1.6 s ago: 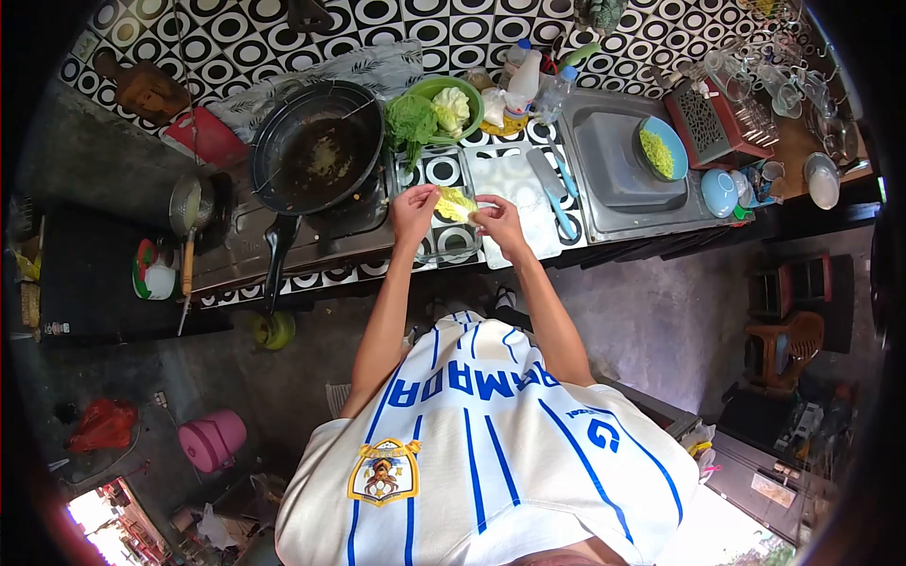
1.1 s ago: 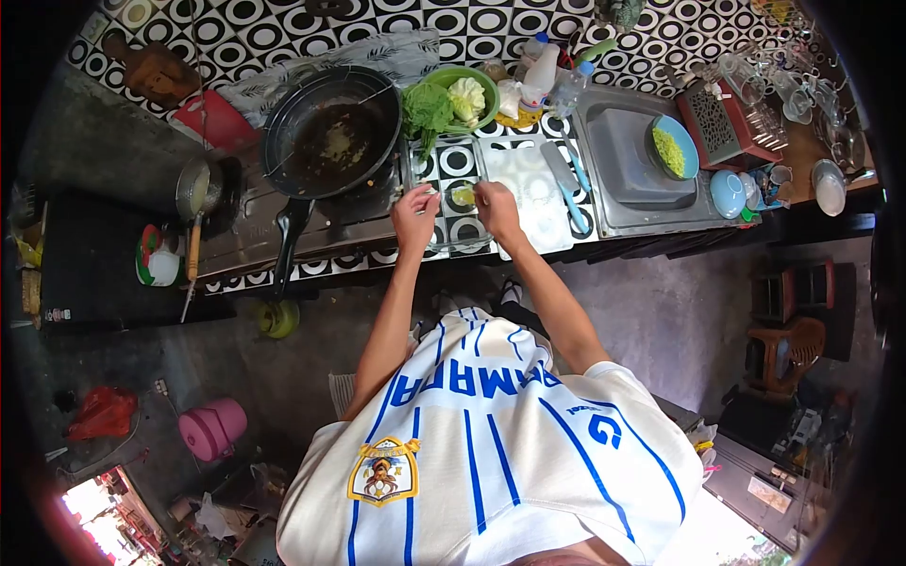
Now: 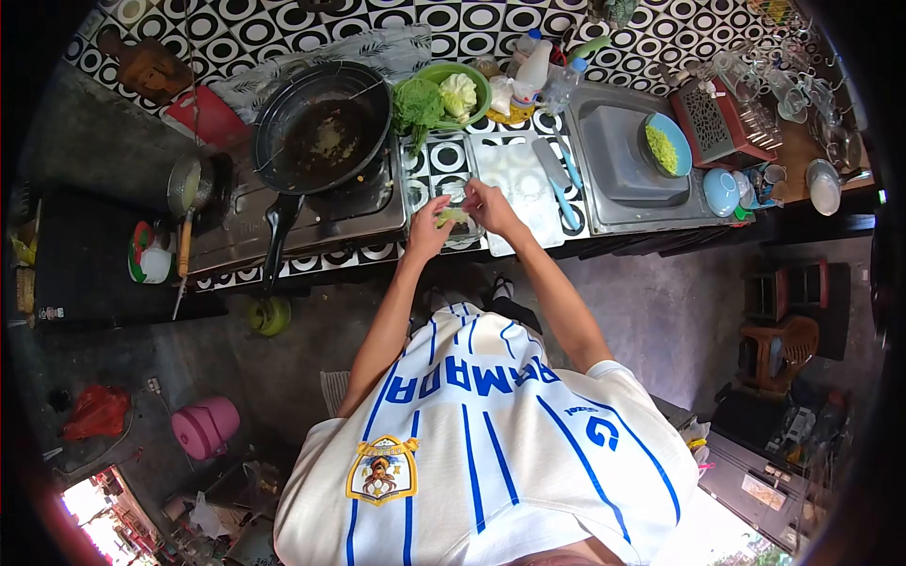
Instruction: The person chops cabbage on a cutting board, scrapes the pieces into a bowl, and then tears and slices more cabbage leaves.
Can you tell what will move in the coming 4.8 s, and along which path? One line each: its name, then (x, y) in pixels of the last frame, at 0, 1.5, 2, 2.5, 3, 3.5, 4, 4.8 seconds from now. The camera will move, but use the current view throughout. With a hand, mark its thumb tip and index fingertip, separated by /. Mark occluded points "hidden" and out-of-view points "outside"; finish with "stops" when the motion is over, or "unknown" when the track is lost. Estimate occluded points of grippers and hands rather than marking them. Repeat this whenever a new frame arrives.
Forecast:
pale cabbage leaf: (452, 215) (467, 180) (456, 198) (457, 197) (452, 194) (443, 194) (444, 190) (451, 179)
left hand: (453, 219)/(449, 196) (449, 188)/(446, 185) (458, 178)/(454, 168) (452, 191)/(451, 174) (447, 190)/(446, 173) (436, 180)/(435, 173) (440, 176)/(434, 169) (447, 184)/(446, 174)
right hand: (467, 207)/(473, 198) (481, 171)/(488, 169) (461, 179)/(461, 182) (460, 179)/(460, 181) (453, 173)/(456, 177) (449, 182)/(447, 180) (448, 176)/(446, 169) (457, 179)/(458, 170)

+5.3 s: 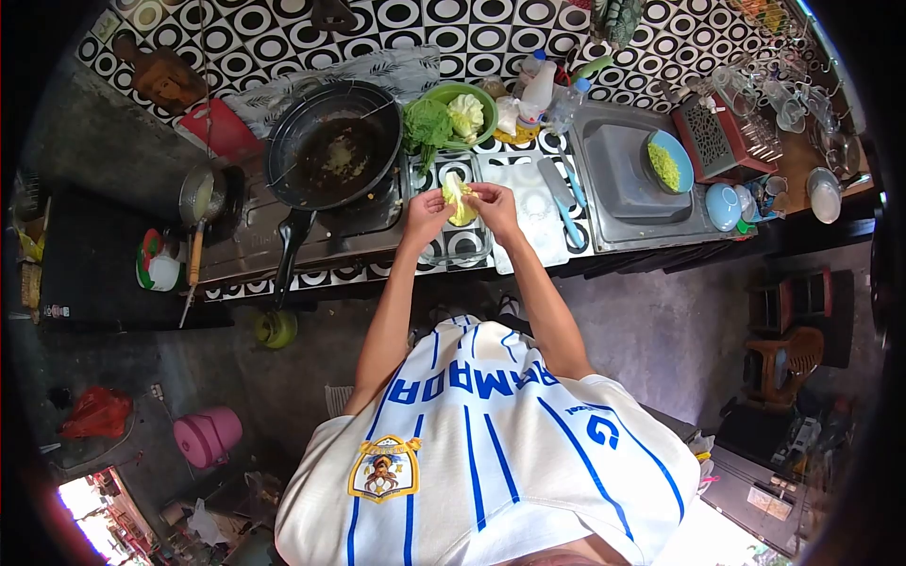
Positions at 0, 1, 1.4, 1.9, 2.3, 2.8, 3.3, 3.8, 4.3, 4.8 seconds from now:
pale cabbage leaf: (457, 200) (452, 193) (453, 193) (454, 197) (453, 197) (454, 199) (453, 202) (447, 209) (445, 217) (443, 216)

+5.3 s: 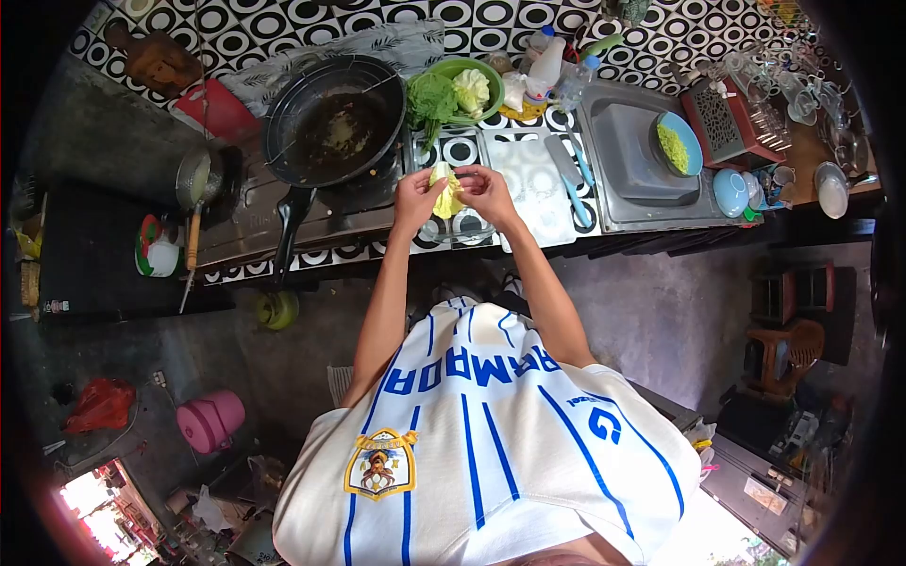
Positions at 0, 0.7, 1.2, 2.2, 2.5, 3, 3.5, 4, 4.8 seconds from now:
pale cabbage leaf: (446, 192) (457, 192) (455, 195) (479, 165) (481, 167) (469, 179) (471, 181) (478, 181) (532, 181)
left hand: (446, 180)/(444, 171) (452, 193)/(447, 171) (453, 210)/(447, 197) (466, 192)/(460, 181) (459, 178)/(453, 171) (459, 171)/(452, 163) (466, 183)/(457, 174) (466, 181)/(460, 170) (525, 190)/(522, 177)
right hand: (456, 194)/(455, 174) (471, 202)/(471, 198) (475, 209)/(474, 207) (501, 151)/(500, 149) (507, 158)/(505, 158) (500, 180)/(495, 172) (490, 175)/(491, 167) (500, 172)/(508, 161) (548, 181)/(551, 172)

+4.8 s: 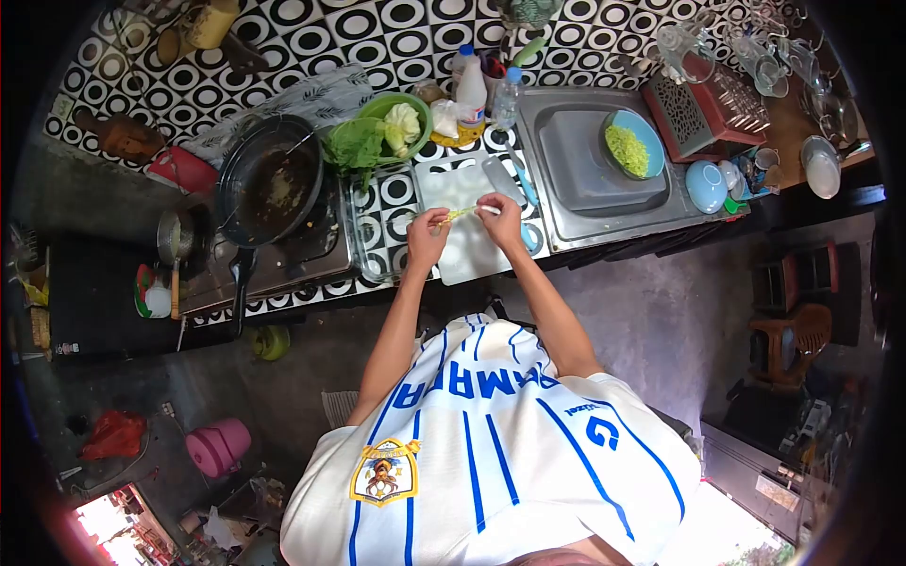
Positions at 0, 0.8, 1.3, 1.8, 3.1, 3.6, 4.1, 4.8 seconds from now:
pale cabbage leaf: (459, 214) (482, 216) (475, 215) (474, 214) (471, 212) (477, 213) stops
small blue-handled knife: (524, 180) (524, 180) (518, 178) (478, 233) (476, 228) (483, 231) (459, 217) (503, 216)
yellow-green cabbage leaf tip: hidden hidden hidden hidden hidden (460, 222) (413, 194) (412, 200)
left hand: (450, 225)/(446, 211) (481, 235)/(481, 218) (471, 242)/(469, 222) (472, 246)/(470, 222) (471, 248)/(471, 223) (465, 225)/(457, 206) (410, 194)/(398, 175) (473, 219)/(475, 201)
right hand: (477, 211)/(480, 201) (529, 205)/(531, 198) (522, 190)/(531, 193) (489, 255)/(492, 245) (493, 258)/(483, 223) (499, 261)/(489, 228) (466, 238)/(463, 210) (501, 243)/(508, 218)

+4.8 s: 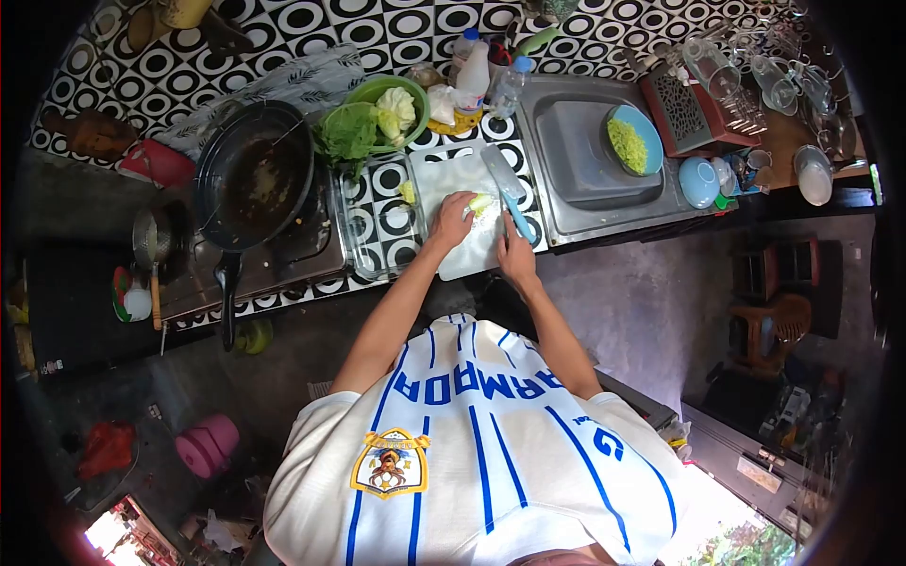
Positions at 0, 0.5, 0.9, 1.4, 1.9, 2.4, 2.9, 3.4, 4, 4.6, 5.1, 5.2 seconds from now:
pale cabbage leaf: (480, 204) (478, 201) (477, 201) (470, 194) (463, 190) (462, 190) (462, 189) (463, 188) (461, 190) stops
small blue-handled knife: (503, 209) (497, 206) (497, 210) (482, 204) (478, 199) (475, 194) (476, 200) (474, 199) (472, 195) (470, 202) stops
left hand: (473, 213)/(476, 195) (465, 194)/(457, 192) (473, 209)/(469, 195) (469, 200)/(464, 190) (464, 197)/(456, 181) (467, 198)/(460, 180) (465, 195)/(458, 182) (464, 193)/(456, 180) (462, 195)/(455, 184) stops
right hand: (502, 238)/(509, 212) (506, 230)/(502, 204) (502, 235)/(500, 206) (488, 234)/(485, 202) (488, 226)/(482, 192) (485, 223)/(480, 190) (483, 228)/(479, 195) (484, 229)/(478, 195) (483, 227)/(475, 192) (481, 233)/(475, 197) stops

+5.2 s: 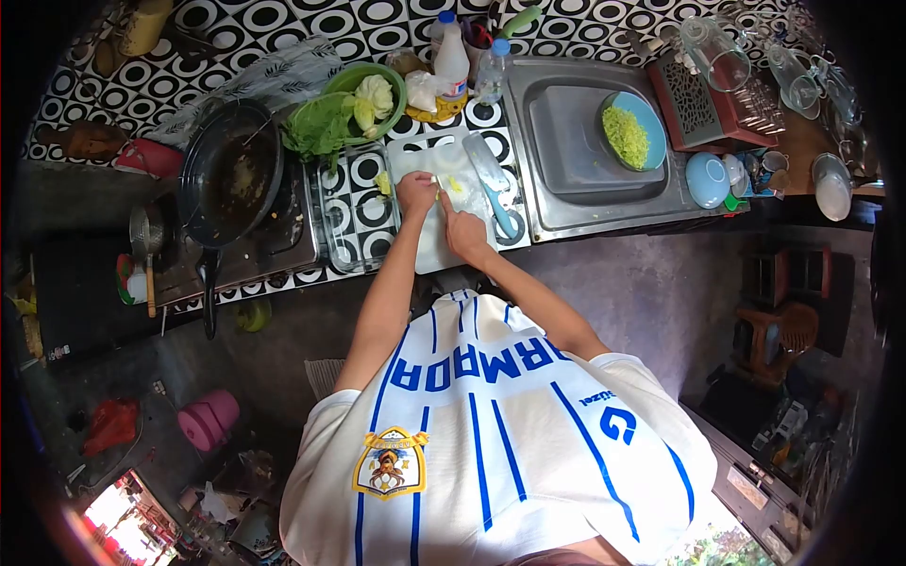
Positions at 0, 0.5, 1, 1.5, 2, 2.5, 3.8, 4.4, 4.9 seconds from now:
left hand: (434, 183)/(431, 177) (435, 184)/(431, 179) (433, 185)/(430, 179) (433, 182)/(429, 179) (431, 182)/(428, 179) (432, 183)/(429, 181) (432, 186)/(426, 185) (433, 196)/(433, 182) (436, 190)/(429, 196)
right hand: (453, 227)/(447, 189) (460, 243)/(455, 205) (458, 232)/(448, 195) (458, 224)/(449, 189) (453, 223)/(445, 189) (466, 238)/(455, 202) (455, 228)/(447, 196) stops

